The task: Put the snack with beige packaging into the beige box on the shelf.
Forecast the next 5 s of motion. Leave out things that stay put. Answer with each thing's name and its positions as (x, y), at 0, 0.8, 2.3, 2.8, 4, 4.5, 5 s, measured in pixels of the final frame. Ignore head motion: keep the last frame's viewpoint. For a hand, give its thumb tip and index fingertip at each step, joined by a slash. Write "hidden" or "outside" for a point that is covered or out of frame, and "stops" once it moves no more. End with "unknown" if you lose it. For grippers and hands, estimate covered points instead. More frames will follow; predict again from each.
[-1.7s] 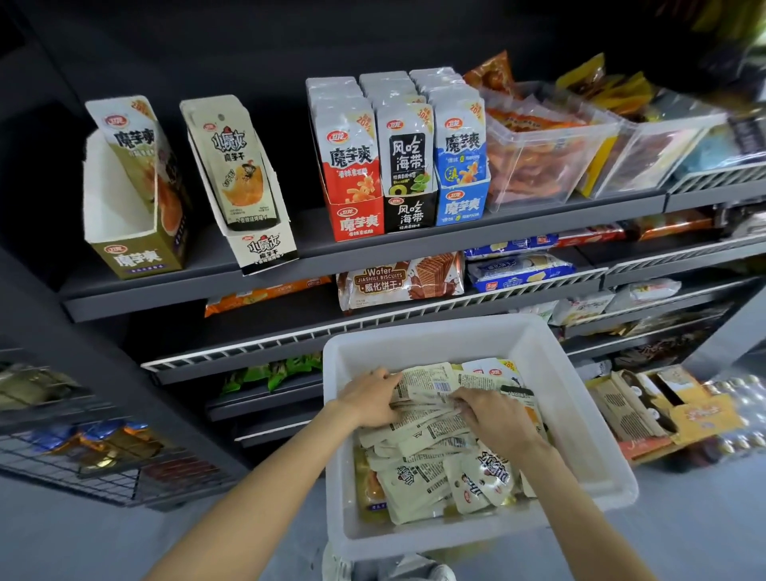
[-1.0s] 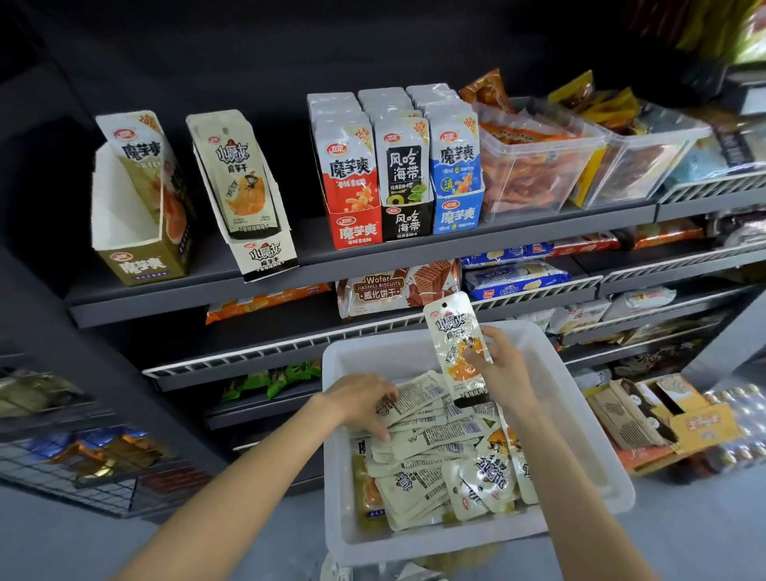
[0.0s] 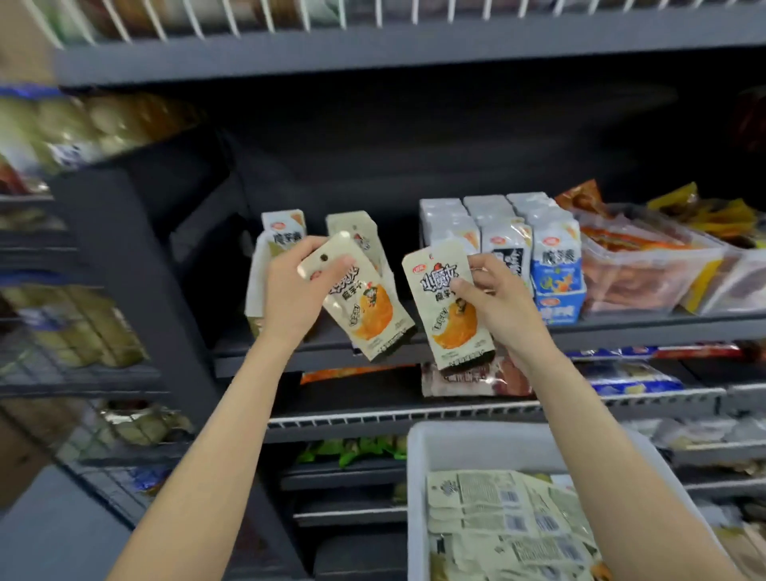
beige snack packet: (449, 307) (364, 239) (370, 269) (370, 269) (370, 269) (370, 269) hidden
beige snack packet: (357, 296) (361, 280) hidden hidden hidden hidden hidden
beige snack packet: hidden hidden hidden hidden (510, 356) (434, 218) (388, 242)
beige snack packet: hidden hidden hidden (497, 503) (403, 351) (357, 225) (348, 233)
left hand: (352, 256)/(347, 249) (338, 224)/(344, 205) (476, 512)/(478, 464) (492, 494)/(497, 478) (384, 338)/(370, 307) (351, 204)/(344, 203) (349, 212)/(345, 205)
right hand: (452, 276)/(454, 268) (377, 226)/(378, 219) (503, 534)/(492, 500) (507, 520)/(508, 509) (526, 343)/(528, 336) (451, 220)/(454, 222) (407, 239)/(410, 241)

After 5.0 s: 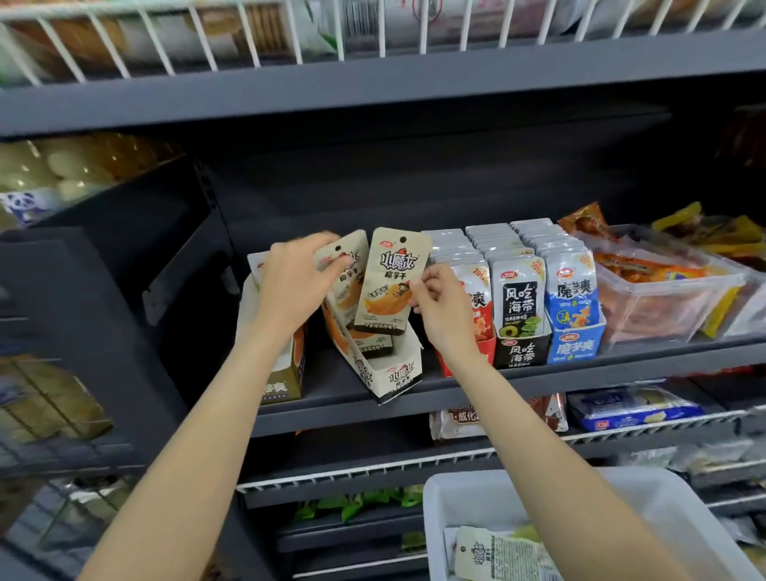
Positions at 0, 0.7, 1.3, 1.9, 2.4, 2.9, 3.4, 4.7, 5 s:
beige snack packet: (390, 281) (362, 307) (366, 309) (366, 309) (366, 309) (366, 309) hidden hidden hidden
beige snack packet: hidden hidden hidden hidden (593, 553) (561, 485) (447, 308) (363, 310) (369, 314)
beige snack packet: hidden hidden hidden (536, 565) (513, 533) (479, 468) (357, 296) hidden hidden
left hand: (347, 253)/(342, 245) (344, 307)/(323, 259) (494, 501)/(501, 491) outside/(518, 535) (496, 507)/(501, 517) (475, 505)/(461, 443) (340, 265)/(329, 254) (366, 324)/(326, 278) (358, 321)/(335, 286)
right hand: (412, 278)/(416, 280) (392, 297)/(394, 280) (522, 492)/(508, 479) outside/(565, 562) (615, 548)/(607, 543) (579, 468)/(578, 461) (466, 296)/(470, 291) (385, 294)/(389, 275) (389, 306)/(392, 278)

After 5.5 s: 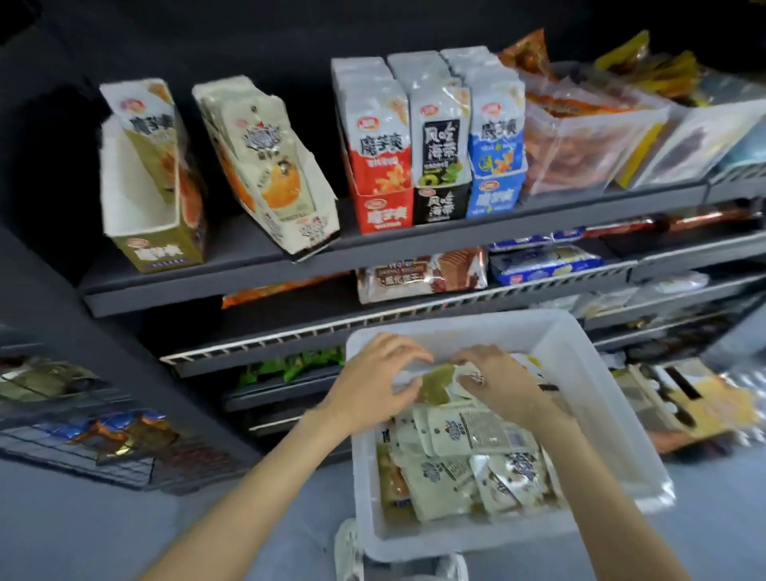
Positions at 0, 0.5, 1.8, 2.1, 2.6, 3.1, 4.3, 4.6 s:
beige snack packet: hidden hidden (420, 215) (368, 87) (279, 79) (268, 134) (270, 164) (270, 164)
beige snack packet: hidden (450, 424) (347, 234) (203, 83) (253, 151) (278, 209) hidden hidden
beige cardboard display box: (310, 230) (310, 230) (310, 230) (310, 230) (310, 230) (295, 239) (284, 228) (284, 228)
left hand: (425, 373)/(434, 354) (449, 455)/(451, 384) (305, 213)/(292, 188) (182, 88)/(119, 45) (235, 129)/(224, 88) (232, 156)/(215, 89) (277, 192)/(290, 180) (415, 360)/(417, 341)
right hand: (458, 373)/(446, 357) (478, 429)/(468, 407) (431, 208)/(430, 203) (387, 89)/(397, 78) (309, 63)/(313, 48) (284, 109)/(293, 97) (367, 209)/(360, 192) (466, 377)/(455, 362)

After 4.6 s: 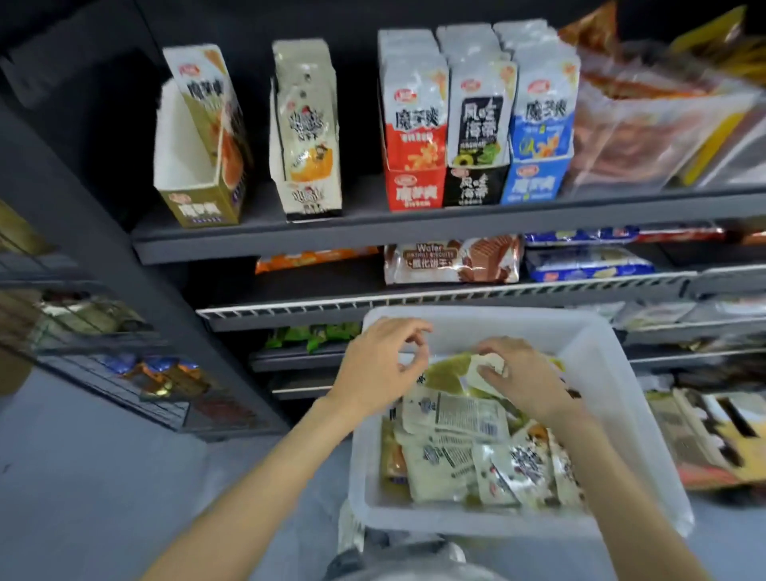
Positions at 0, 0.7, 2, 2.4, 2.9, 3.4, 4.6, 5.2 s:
beige snack packet: (493, 375) (510, 388) (402, 231) (372, 120) (362, 41) (293, 54) (305, 143) (305, 143)
beige snack packet: (454, 414) (463, 420) (262, 201) (251, 79) (298, 126) (306, 163) hidden hidden
beige snack packet: hidden hidden hidden hidden hidden hidden (452, 410) (473, 409)
left hand: (425, 340)/(431, 323) (460, 428)/(456, 401) (238, 162)/(234, 144) (233, 59)/(232, 58) (287, 110)/(275, 85) (285, 146)/(256, 90) (445, 423)/(440, 382) (436, 414)/(474, 377)
right hand: (480, 367)/(470, 351) (506, 398)/(500, 379) (417, 190)/(417, 193) (413, 102)/(411, 100) (413, 39)/(413, 37) (334, 32)/(328, 19) (452, 435)/(439, 380) (481, 409)/(487, 380)

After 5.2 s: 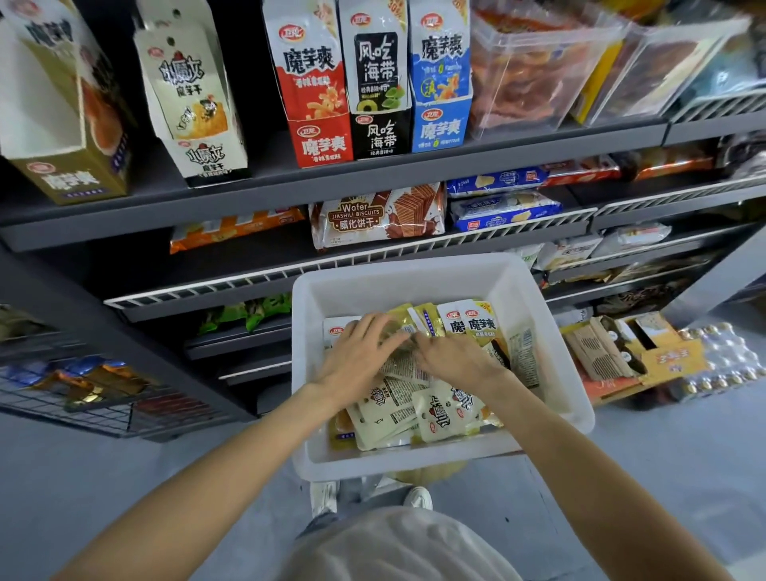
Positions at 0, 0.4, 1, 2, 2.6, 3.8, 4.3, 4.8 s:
beige snack packet: (413, 359) (443, 301) (423, 262) outside (205, 77) (183, 79) stops
beige snack packet: (389, 381) (404, 361) (347, 302) (137, 24) (155, 83) hidden hidden hidden
beige snack packet: hidden hidden hidden hidden hidden hidden (460, 375) (461, 331)
beige snack packet: hidden hidden hidden hidden hidden hidden (415, 374) (382, 334)
left hand: (376, 369)/(408, 329) (397, 370)/(405, 348) (353, 332)/(345, 282) outside (148, 94)/(119, 35) (395, 375)/(399, 335) (401, 365)/(409, 358) (379, 349)/(372, 321)
right hand: (418, 357)/(421, 330) (459, 313)/(452, 304) (432, 262)/(437, 248) outside (215, 70)/(243, 53) (437, 371)/(423, 349) (458, 394)/(464, 342) (463, 322)/(462, 314)

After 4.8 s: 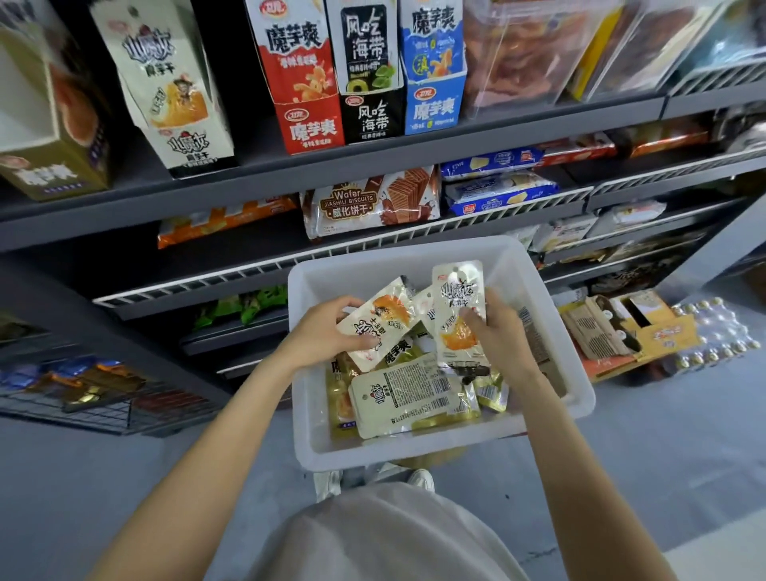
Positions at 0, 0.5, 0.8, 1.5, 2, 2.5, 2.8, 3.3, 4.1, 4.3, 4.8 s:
beige snack packet: (461, 317) (380, 232) (273, 80) outside (153, 40) (159, 66) stops
beige snack packet: (381, 323) (248, 186) (90, 46) (153, 76) hidden hidden hidden hidden hidden hidden hidden
beige snack packet: hidden (432, 339) (432, 339) (432, 339) (432, 339) (432, 339) (432, 339) (453, 341) (448, 321) (458, 317) (418, 221)
beige snack packet: (403, 394) (403, 394) (403, 394) (403, 394) (403, 394) (403, 394) (403, 394) (407, 384) (396, 372) (390, 372) (320, 245)
left hand: (378, 339)/(370, 310) (207, 181)/(199, 169) (1, 2)/outside (140, 76)/outside (160, 105)/outside (137, 124)/(148, 105) (348, 291)/(356, 280) (412, 409)/(400, 347) (372, 369)/(393, 332) (379, 349)/(389, 345) (297, 209)/(297, 205)
right hand: (462, 308)/(461, 300) (394, 233)/(392, 210) (296, 89)/(296, 77) outside (178, 47)/(185, 3) (278, 165)/(268, 128) (418, 287)/(408, 281) (448, 350)/(467, 305) (451, 322)/(451, 293) (459, 314)/(466, 285) (428, 219)/(430, 202)

